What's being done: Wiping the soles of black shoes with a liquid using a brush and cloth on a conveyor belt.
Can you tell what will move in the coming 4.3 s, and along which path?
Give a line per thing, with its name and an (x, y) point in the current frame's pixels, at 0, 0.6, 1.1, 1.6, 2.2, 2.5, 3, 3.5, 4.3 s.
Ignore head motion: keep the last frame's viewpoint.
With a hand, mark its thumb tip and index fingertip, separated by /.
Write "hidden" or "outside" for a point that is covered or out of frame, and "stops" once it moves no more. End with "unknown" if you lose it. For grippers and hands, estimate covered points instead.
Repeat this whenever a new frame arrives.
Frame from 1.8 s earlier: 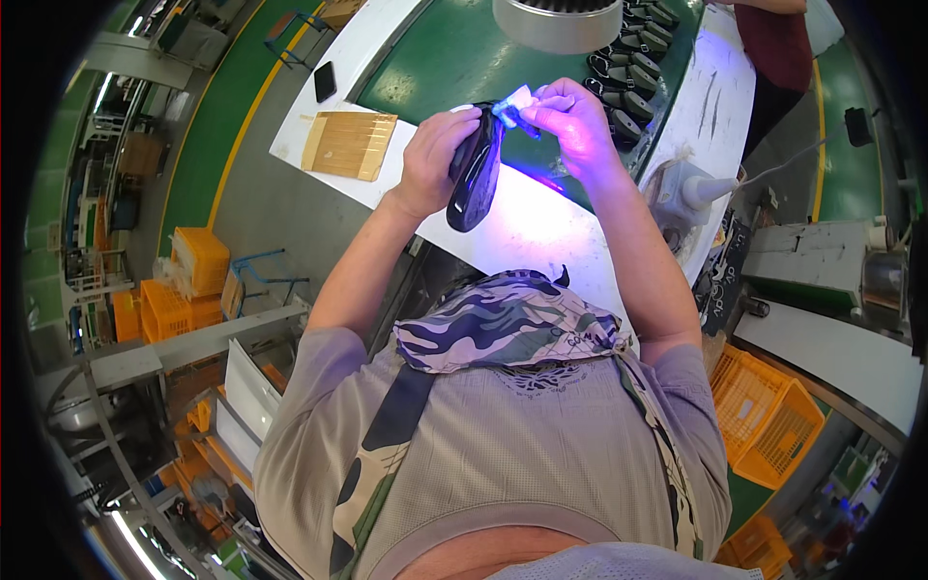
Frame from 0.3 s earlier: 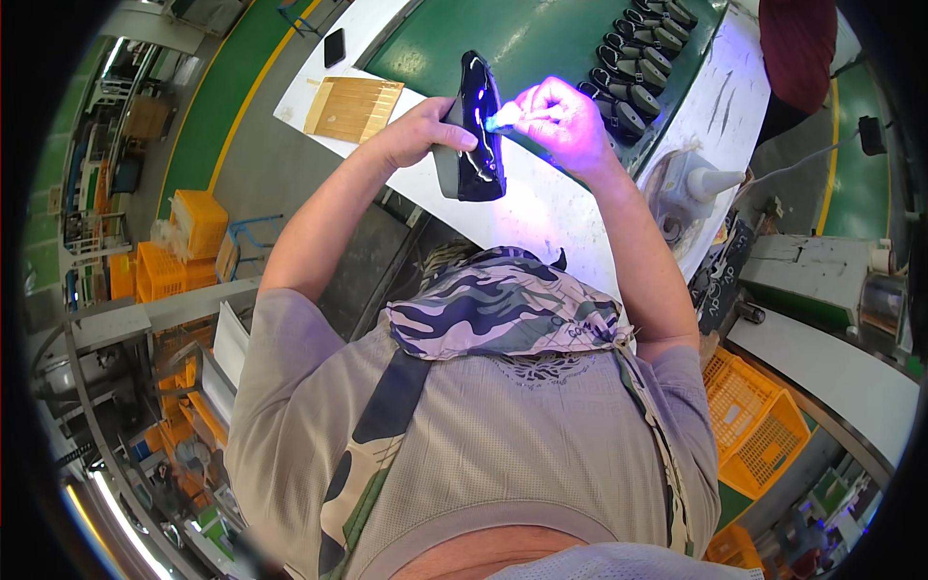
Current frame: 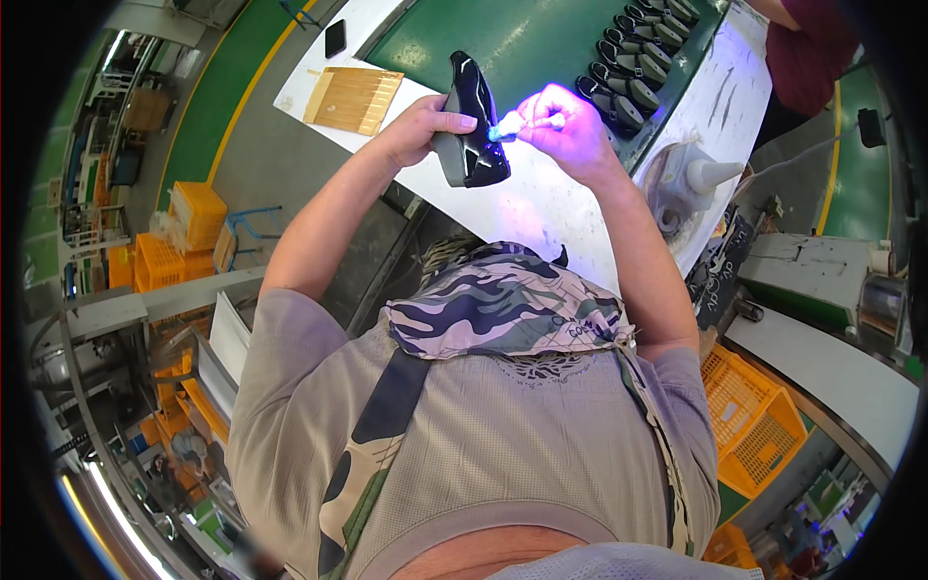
cloth-wrapped brush: (515, 125) (541, 165) (488, 161) (393, 217) (360, 246) (386, 233) (588, 213) (653, 243) (662, 173)
glossy black shoe: (471, 123) (469, 150) (420, 170) (258, 286) (273, 478) (290, 463) stops
glossy black shoe: (610, 107) (610, 107) (610, 107) (610, 107) (610, 107) (610, 107) (610, 107) (618, 116) (605, 80)
left hand: (474, 125)/(482, 116) (456, 141)/(475, 137) (404, 176)/(417, 152) (265, 299)/(253, 282) (270, 472)/(269, 469) (257, 446)/(257, 450) (516, 151)/(517, 155) (603, 123)/(594, 127) (558, 132)/(572, 101)
right hand: (523, 132)/(536, 124) (547, 171)/(564, 164) (496, 167)/(509, 152) (403, 215)/(408, 204) (364, 245)/(365, 236) (389, 233)/(395, 224) (594, 209)/(604, 205) (659, 243)/(667, 246) (666, 177)/(675, 179)

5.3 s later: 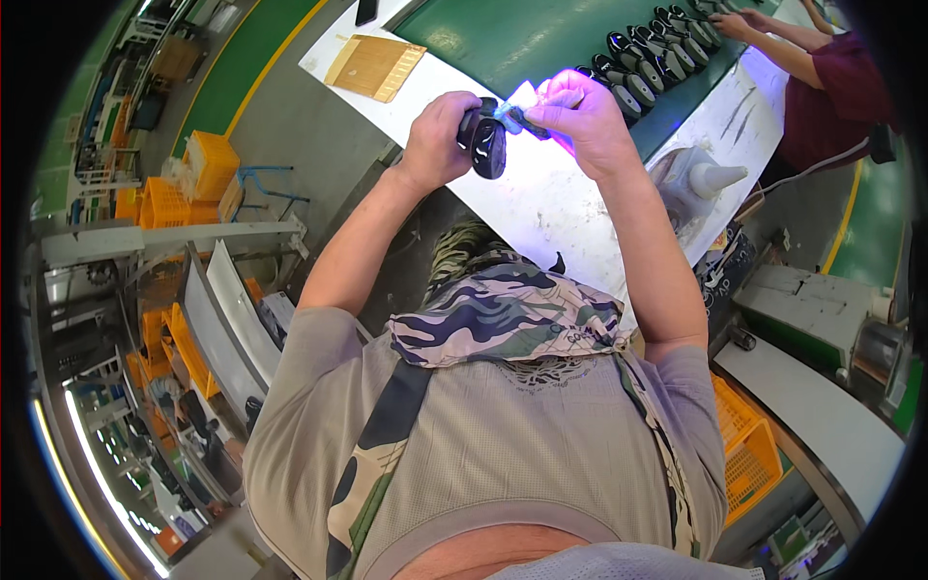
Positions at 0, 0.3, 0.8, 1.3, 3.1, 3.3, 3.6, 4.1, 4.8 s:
cloth-wrapped brush: (522, 112) (499, 93) (401, 124) (356, 187) (441, 160) (478, 161) (552, 176) (643, 257) (645, 150)
glossy black shoe: (486, 139) (456, 148) (348, 197) (292, 221) (244, 390) hidden hidden hidden hidden
glossy black shoe: (612, 93) (612, 93) (612, 93) (612, 93) (612, 93) (612, 93) (612, 93) (588, 111) (548, 47)
left hand: (482, 137)/(478, 104) (459, 180)/(460, 138) (393, 207)/(401, 170) (335, 204)/(348, 187) (235, 388)/(230, 382) (223, 354)/(220, 355) (372, 139)/(377, 138) (608, 111)/(603, 119) (546, 75)/(564, 58)
right hand: (534, 112)/(551, 102) (504, 102)/(524, 88) (410, 129)/(423, 115) (365, 188)/(371, 172) (444, 150)/(449, 148) (480, 153)/(490, 152) (558, 169)/(567, 173) (649, 258)/(655, 264) (658, 152)/(662, 158)

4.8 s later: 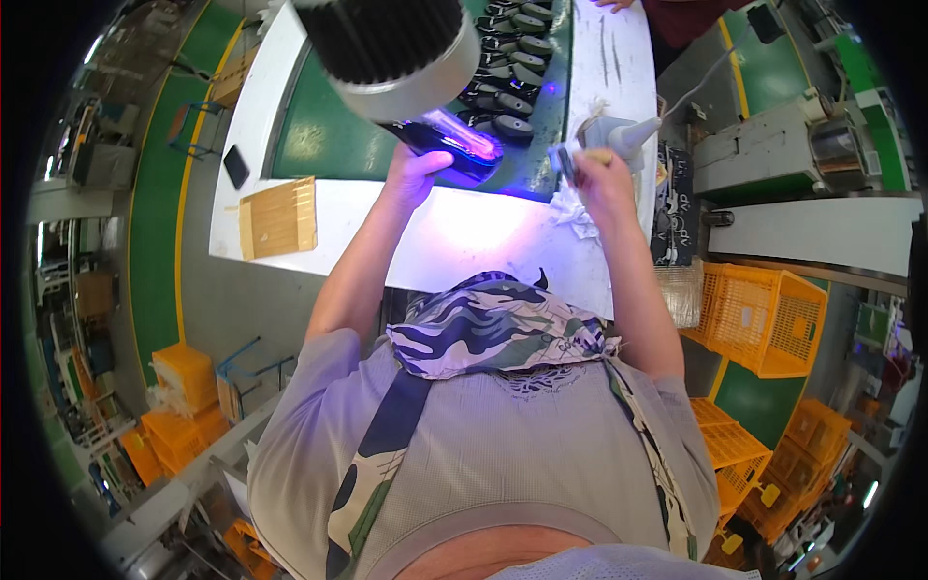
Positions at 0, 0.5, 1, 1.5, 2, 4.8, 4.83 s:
cloth-wrapped brush: (567, 162) (450, 124) (441, 147) (450, 140) (436, 195) (513, 218) (519, 217)
glossy black shoe: (450, 145) (410, 223) (417, 211) (436, 221) (416, 257) hidden hidden
left hand: (451, 157)/(452, 126) (411, 190)/(402, 165) (417, 194)/(404, 163) (436, 244)/(427, 203) (426, 256)/(421, 220) (379, 230)/(384, 227) (405, 206)/(413, 205)
right hand: (579, 157)/(585, 159) (454, 126)/(462, 111) (450, 146)/(456, 135) (456, 142)/(471, 131) (443, 197)/(458, 183) (516, 210)/(525, 208) (523, 208)/(533, 206)

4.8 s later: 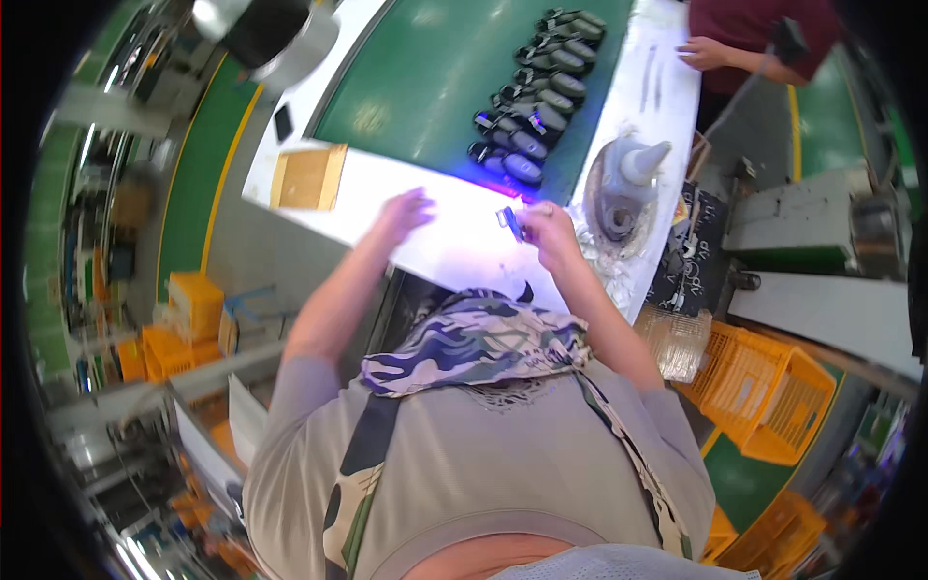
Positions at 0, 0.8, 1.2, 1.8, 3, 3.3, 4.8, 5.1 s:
cloth-wrapped brush: (513, 222) (577, 226) (519, 164) (451, 169) (370, 256) (346, 252) (420, 235) (508, 234)
glossy black shoe: (505, 162) (472, 165) (407, 167) (399, 227) (301, 302) (268, 328) hidden hidden
left hand: (416, 191)/(425, 193) (482, 171)/(493, 167) (442, 198)/(434, 161) (437, 217)/(416, 181) (334, 272)/(342, 251) (297, 295)/(303, 271) (196, 333)/(193, 329) (456, 178)/(456, 185)
right hand: (519, 214)/(529, 214) (586, 223)/(591, 226) (524, 163)/(535, 160) (457, 167)/(468, 157) (379, 259)/(386, 240) (352, 253)/(358, 238) (415, 231)/(426, 226) (513, 225)/(523, 223)

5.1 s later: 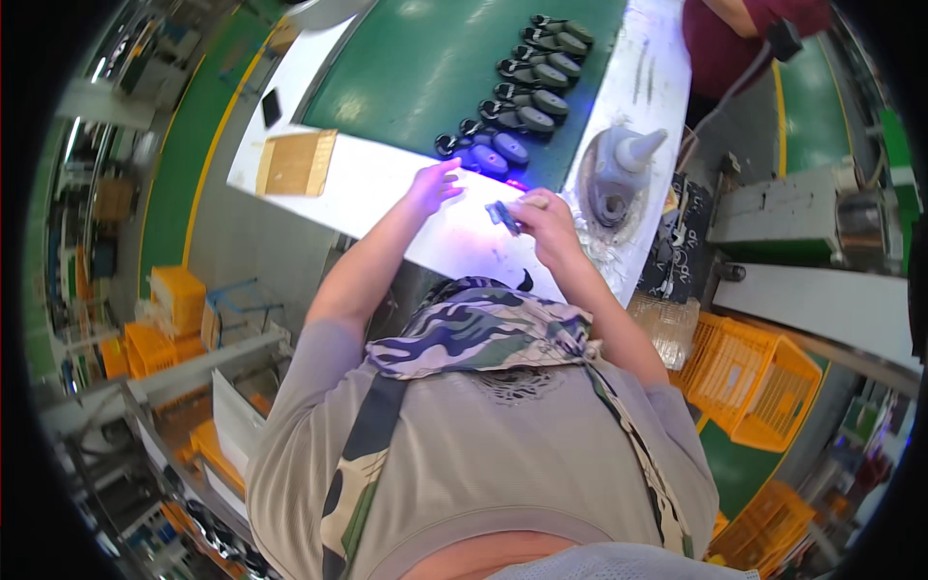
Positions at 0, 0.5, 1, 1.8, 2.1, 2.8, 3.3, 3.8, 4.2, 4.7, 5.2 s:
cloth-wrapped brush: (506, 215) (572, 214) (545, 145) (557, 113) (603, 239) (616, 210) (623, 215) (553, 151) (507, 156) (466, 135) (408, 174)
glossy black shoe: (471, 154) (485, 152) (500, 137) (560, 79) (534, 107) (497, 160) (482, 152) (479, 196) (456, 197) (433, 213) (380, 265)
glossy black shoe: (494, 141) (494, 141) (494, 141) (574, 67) (558, 75) stops
glossy black shoe: (516, 117) (516, 117) (516, 117) (596, 62) (577, 66) stops
glossy black shoe: (531, 99) (531, 99) (531, 99) (615, 52) (588, 58) stops
left hand: (452, 161)/(450, 168) (493, 148)/(492, 152) (498, 136)/(508, 157) (542, 92)/(548, 99) (498, 126)/(514, 129) (481, 170)/(495, 156) (497, 185)/(498, 140) (485, 182)/(493, 153) (461, 183)/(468, 152) (440, 235)/(441, 197) (412, 267)/(413, 230)
right hand: (512, 206)/(521, 204) (583, 211)/(591, 215) (551, 142)/(558, 148) (556, 117)/(565, 122) (600, 236)/(605, 241) (619, 213)/(622, 213) (625, 220)/(628, 219) (559, 153)/(570, 150) (513, 158)/(526, 150) (476, 142)/(489, 133) (416, 176)/(428, 163)

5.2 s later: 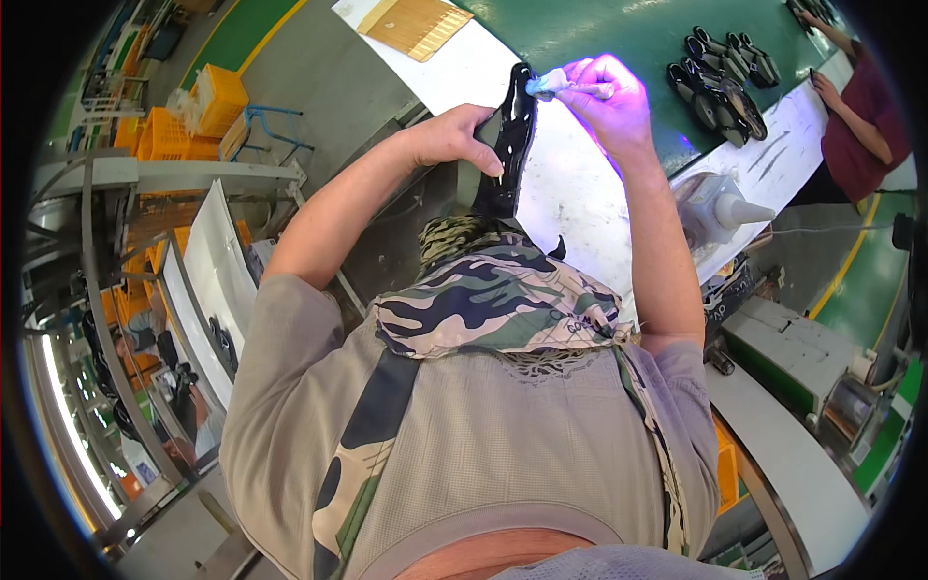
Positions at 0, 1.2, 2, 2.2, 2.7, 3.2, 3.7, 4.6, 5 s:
cloth-wrapped brush: (554, 84) (415, 116) (437, 100) (461, 100) (625, 183) (661, 271) (663, 272) (648, 66) (611, 62)
glossy black shoe: (502, 145) (330, 118) (64, 250) hidden hidden hidden hidden hidden hidden
glossy black shoe: (700, 101) (700, 101) (700, 101) (700, 101) (700, 101) (685, 111) (693, 118) (569, 87) (555, 76)
left hand: (497, 171)/(514, 138) (356, 134)/(331, 109) (55, 232)/(54, 237) (48, 236)/(46, 236) (561, 66)/(552, 77) (727, 128)/(710, 132) (721, 123)/(706, 123) (574, 79)/(589, 53) (543, 69)/(566, 44)
right hand: (560, 91)/(580, 88) (418, 107)/(426, 98) (446, 90)/(449, 86) (468, 92)/(471, 92) (628, 184)/(635, 186) (668, 273)/(670, 280) (670, 275)/(671, 281) (653, 75)/(669, 79) (622, 71)/(638, 73)

